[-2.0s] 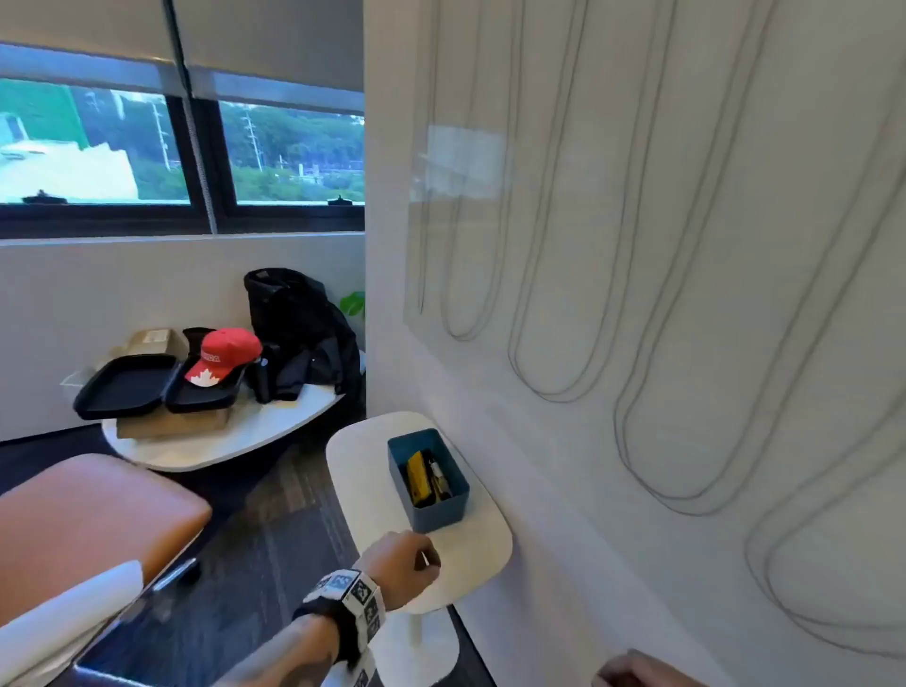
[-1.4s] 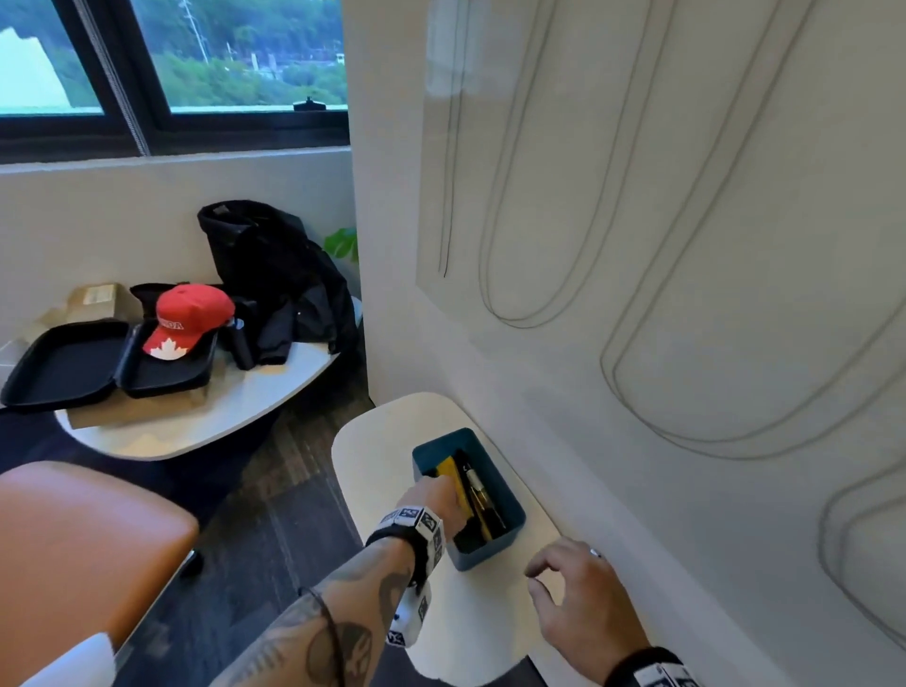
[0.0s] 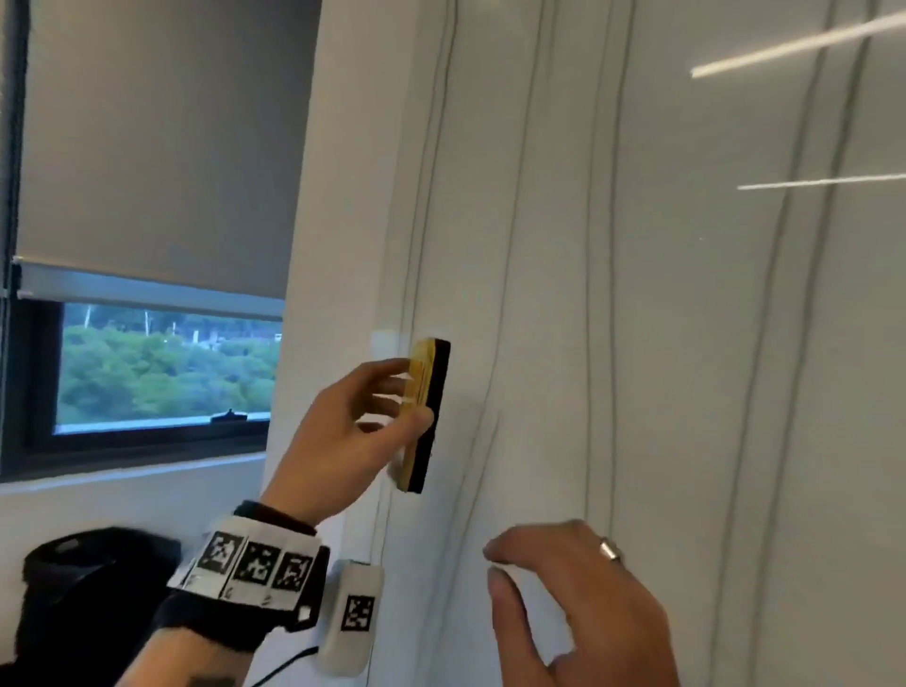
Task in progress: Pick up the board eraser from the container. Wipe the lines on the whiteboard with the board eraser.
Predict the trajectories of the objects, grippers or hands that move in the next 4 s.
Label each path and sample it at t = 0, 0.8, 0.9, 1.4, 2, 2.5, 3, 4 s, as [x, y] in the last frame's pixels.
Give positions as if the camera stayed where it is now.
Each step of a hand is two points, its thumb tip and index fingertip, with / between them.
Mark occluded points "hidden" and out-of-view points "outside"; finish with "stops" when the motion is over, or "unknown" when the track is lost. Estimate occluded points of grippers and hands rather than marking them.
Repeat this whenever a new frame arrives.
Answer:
yellow and black board eraser: [422, 414] outside outside outside outside outside outside outside
left hand: [431, 419]/[418, 372] outside outside outside outside outside outside outside
right hand: [527, 568]/[487, 591] [700, 15]/outside [697, 18]/outside [683, 12]/outside [706, 8]/outside outside [678, 7]/outside outside

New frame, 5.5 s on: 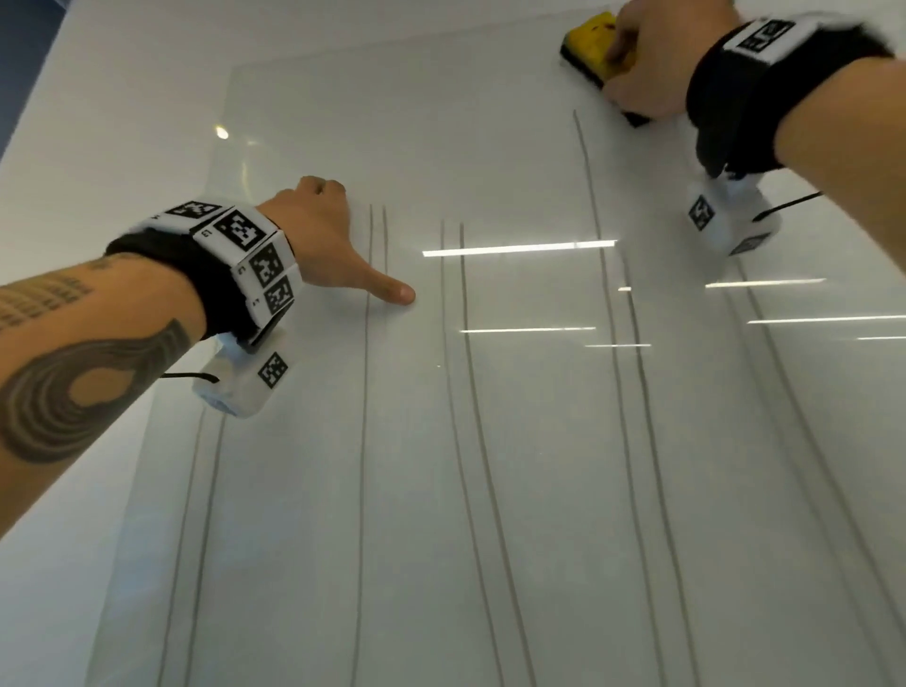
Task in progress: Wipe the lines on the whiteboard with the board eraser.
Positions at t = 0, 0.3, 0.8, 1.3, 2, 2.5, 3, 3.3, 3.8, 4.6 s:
yellow and black board eraser: [606, 64] [713, 47] [688, 71] [594, 170] [799, 7] outside [795, 44] [775, 88] [904, 16] [881, 97]
left hand: [413, 297]/[334, 196] [417, 298]/[339, 175] [571, 375]/[576, 255] [568, 378]/[565, 270] [569, 376]/[575, 266] [580, 371]/[574, 268] [623, 323]/[605, 241] [737, 349]/[693, 324] [738, 427]/[682, 334] [868, 359]/[809, 264]
right hand: [604, 105]/[611, 101] [714, 77]/[736, 56] [702, 99]/[697, 83] [631, 198]/[609, 180] [818, 43]/[825, 13] [852, 30]/[863, 6] [814, 98]/[792, 65] [823, 121]/[783, 92] outside outside/[879, 87]

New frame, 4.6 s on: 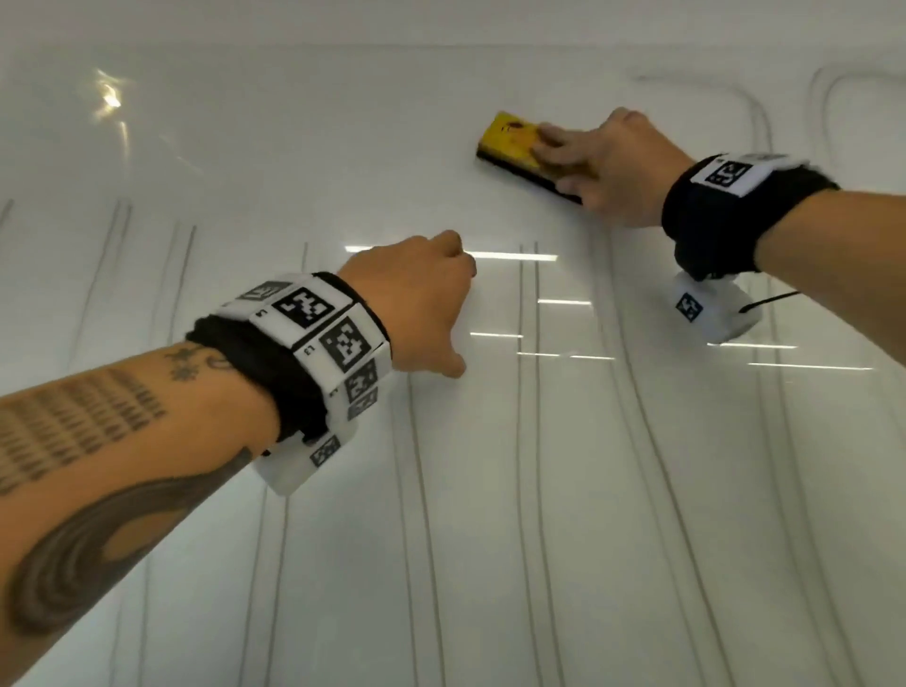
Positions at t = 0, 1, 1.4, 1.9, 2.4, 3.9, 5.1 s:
yellow and black board eraser: [529, 157] [592, 164] [590, 196] [699, 122] [749, 227] outside outside
left hand: [462, 363]/[451, 285] [475, 381]/[467, 299] [472, 384]/[470, 303] [594, 328]/[593, 257] [689, 402]/[700, 312] [702, 404]/[702, 319] [855, 334]/[813, 304]
right hand: [563, 181]/[531, 149] [629, 192]/[597, 160] [625, 231]/[591, 204] [725, 165]/[698, 132] [782, 258]/[732, 225] outside outside

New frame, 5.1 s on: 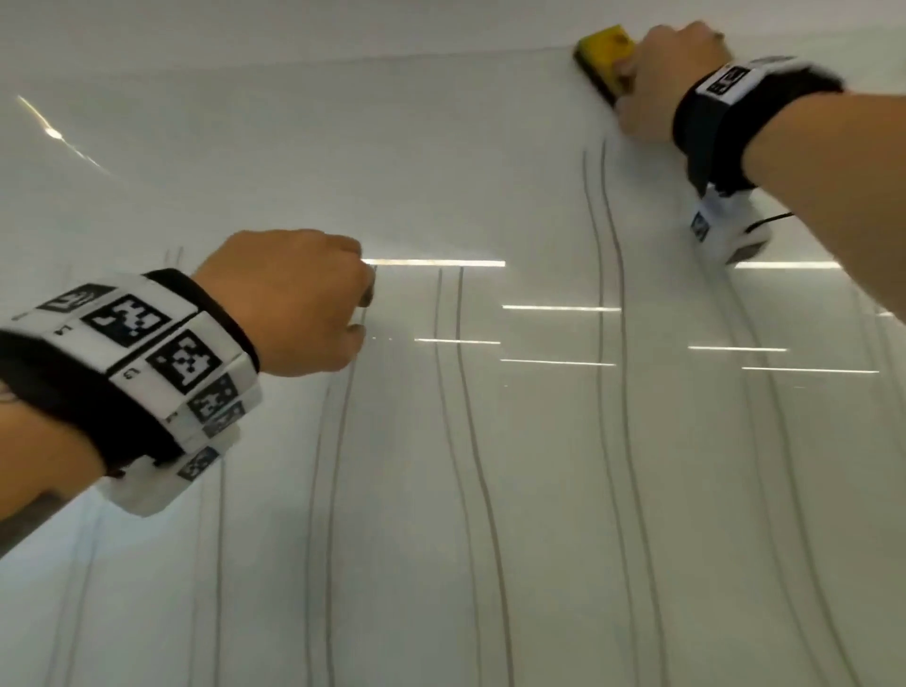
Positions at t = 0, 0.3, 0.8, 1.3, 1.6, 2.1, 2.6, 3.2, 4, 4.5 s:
yellow and black board eraser: [612, 67] [544, 195] [582, 226] [588, 186] [549, 261] [629, 172] [675, 114] [740, 61] [716, 130] [685, 114]
left hand: [371, 323]/[371, 297] [520, 371]/[508, 340] [568, 388]/[560, 346] [571, 375]/[559, 370] [557, 390]/[558, 361] [556, 406]/[561, 362] [562, 377]/[552, 361] [551, 391]/[561, 353] [570, 370]/[554, 359] [569, 371]/[554, 358]
right hand: [628, 106]/[644, 79] [577, 218]/[538, 188] [610, 248]/[564, 217] [628, 202]/[582, 170] [584, 285]/[529, 260] [657, 206]/[621, 170] [706, 138]/[685, 98] [760, 103]/[774, 59] [760, 150]/[739, 110] [720, 145]/[706, 100]

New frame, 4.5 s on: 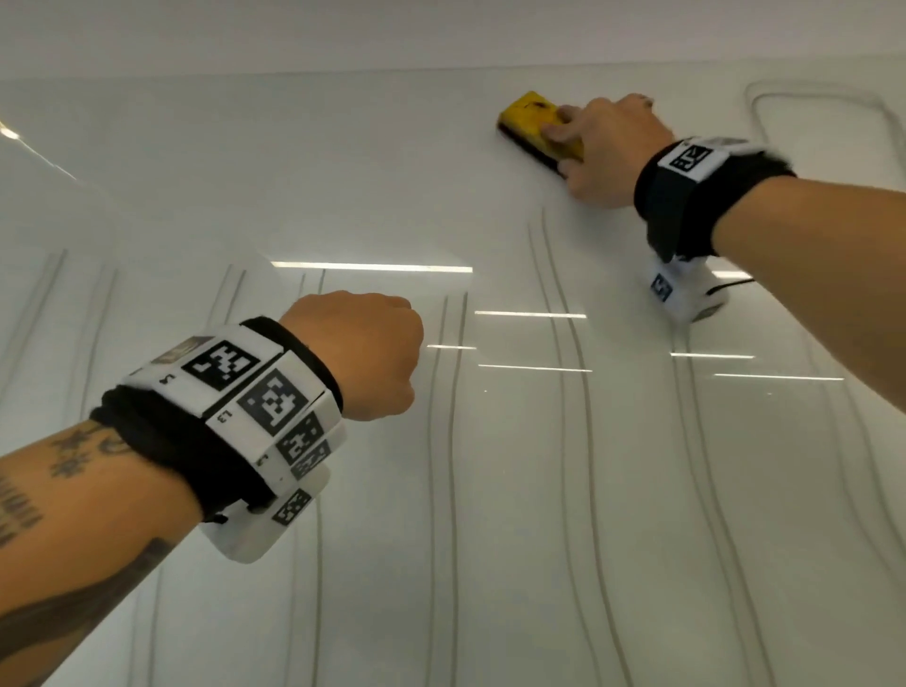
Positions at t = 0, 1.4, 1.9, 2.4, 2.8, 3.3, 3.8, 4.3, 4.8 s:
yellow and black board eraser: [539, 133] [617, 154] [717, 162] [672, 169] [834, 113] [801, 91] outside [884, 145] [788, 220]
left hand: [393, 370]/[395, 359] [374, 378]/[414, 337] [384, 375]/[385, 368] [387, 375]/[387, 375] [437, 374]/[399, 370] [789, 406]/[781, 339] [783, 402]/[796, 326] [770, 375]/[776, 328] [813, 414]/[804, 357]
right hand: [568, 162]/[560, 121] [636, 203]/[629, 165] [731, 205]/[733, 175] [688, 220]/[676, 171] [843, 158]/[871, 128] [823, 131]/[825, 89] outside outside/[891, 140] [825, 260]/[779, 219]

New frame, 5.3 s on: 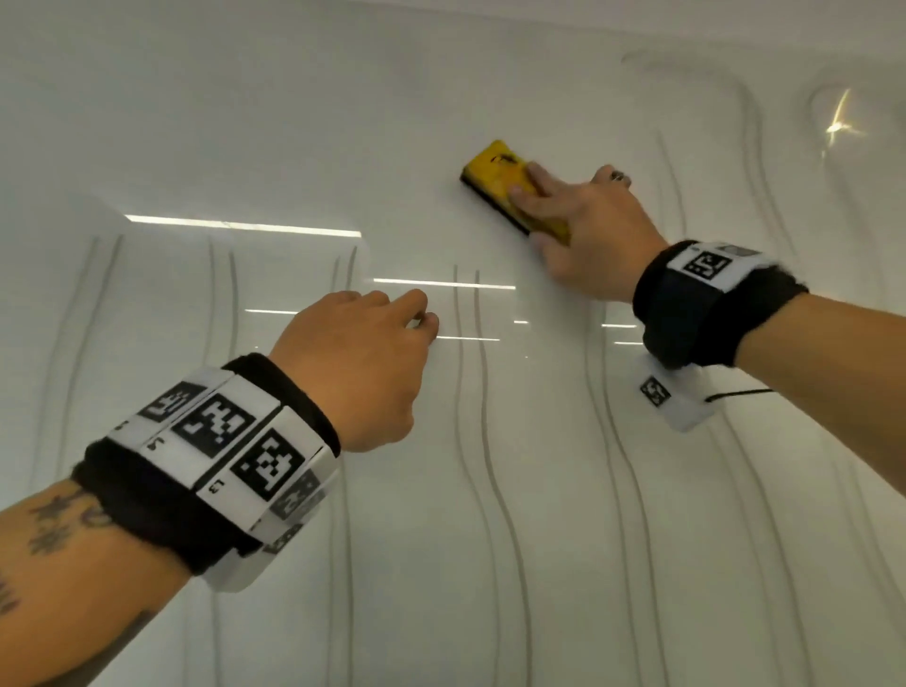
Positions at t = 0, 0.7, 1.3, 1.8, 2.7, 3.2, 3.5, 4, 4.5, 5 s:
yellow and black board eraser: [512, 193] [752, 123] [760, 140] [798, 101] [709, 40] [719, 41] [662, 86] [650, 105] [774, 198] [860, 161]
left hand: [414, 373]/[451, 306] [538, 362]/[519, 344] [536, 363]/[548, 313] [547, 352]/[557, 311] [547, 352]/[566, 311] [541, 355]/[553, 315] [557, 356]/[559, 327] [556, 369]/[551, 321] [794, 337]/[773, 293] [765, 388]/[780, 315]
right hand: [544, 230]/[520, 188] [752, 163]/[760, 143] [765, 183]/[759, 154] [800, 145]/[810, 135] [722, 76]/[737, 58] [728, 79]/[730, 71] [684, 118]/[675, 85] [679, 137]/[661, 97] [810, 222]/[771, 188] [881, 192]/[857, 153]

